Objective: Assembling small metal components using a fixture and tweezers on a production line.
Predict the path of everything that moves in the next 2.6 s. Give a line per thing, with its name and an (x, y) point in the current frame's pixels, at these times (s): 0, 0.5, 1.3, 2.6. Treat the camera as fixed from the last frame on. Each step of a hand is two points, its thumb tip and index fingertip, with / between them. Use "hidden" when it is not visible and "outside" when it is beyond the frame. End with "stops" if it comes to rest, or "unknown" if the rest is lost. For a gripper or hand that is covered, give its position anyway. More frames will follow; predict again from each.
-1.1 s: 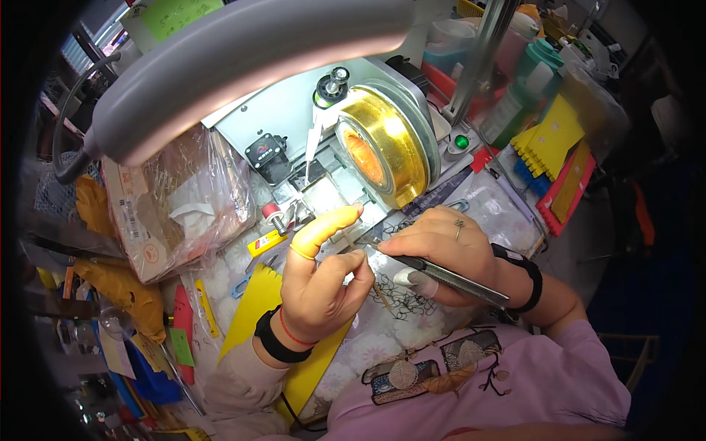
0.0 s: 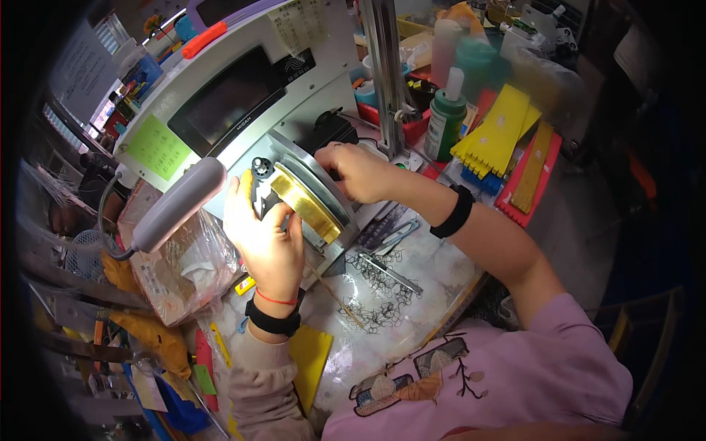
left hand: (290, 215)/(286, 207) (337, 296)/(339, 285) (388, 288)/(393, 265) (388, 285)/(393, 277)
right hand: (323, 193)/(312, 175) (559, 117)/(560, 108) (456, 250)/(444, 246) (428, 291)/(416, 269)

